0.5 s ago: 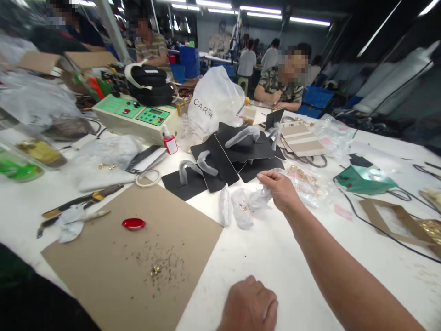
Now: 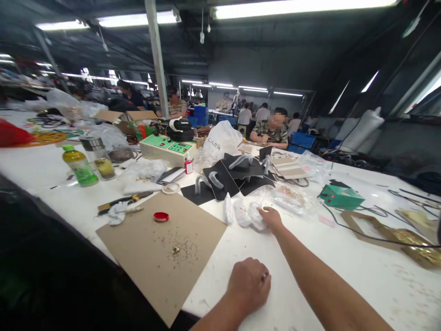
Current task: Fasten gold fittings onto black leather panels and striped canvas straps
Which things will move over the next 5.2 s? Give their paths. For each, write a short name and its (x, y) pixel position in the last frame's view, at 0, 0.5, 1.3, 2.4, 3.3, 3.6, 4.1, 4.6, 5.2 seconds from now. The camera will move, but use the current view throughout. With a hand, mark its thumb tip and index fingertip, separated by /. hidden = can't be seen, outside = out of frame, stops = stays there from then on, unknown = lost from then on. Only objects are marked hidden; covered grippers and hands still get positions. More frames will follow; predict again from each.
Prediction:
large white tissue wrapping: hidden hidden (244, 207) (243, 205) (247, 203) (248, 201) (234, 206) (234, 206) (246, 205)

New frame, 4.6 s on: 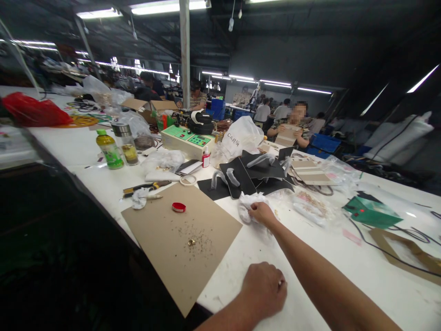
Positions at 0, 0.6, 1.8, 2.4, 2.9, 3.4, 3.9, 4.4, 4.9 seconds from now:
large white tissue wrapping: (252, 205) (264, 206) hidden (270, 181) (265, 202) (246, 252) (255, 259) (255, 260) (249, 254)
small white tissue packet: hidden hidden hidden hidden hidden (272, 205) (277, 202) (283, 202) (287, 201)
left hand: (284, 285)/(281, 287) (285, 285)/(281, 288) (285, 285)/(281, 289) (285, 286)/(281, 289) (255, 219)/(260, 223) (238, 254)/(231, 248) (251, 262)/(242, 258) (252, 264)/(245, 259) (245, 259)/(238, 255)
right hand: (250, 213)/(253, 214) (264, 195)/(267, 199) unknown

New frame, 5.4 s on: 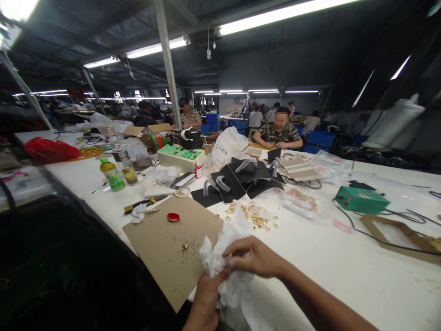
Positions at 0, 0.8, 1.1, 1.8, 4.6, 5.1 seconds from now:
small white tissue packet: hidden (249, 204) (255, 197) (259, 199) hidden hidden
right hand: (230, 260)/(225, 256) (252, 191)/(253, 195) (260, 184)/(262, 188) (265, 195)/(266, 196) unknown

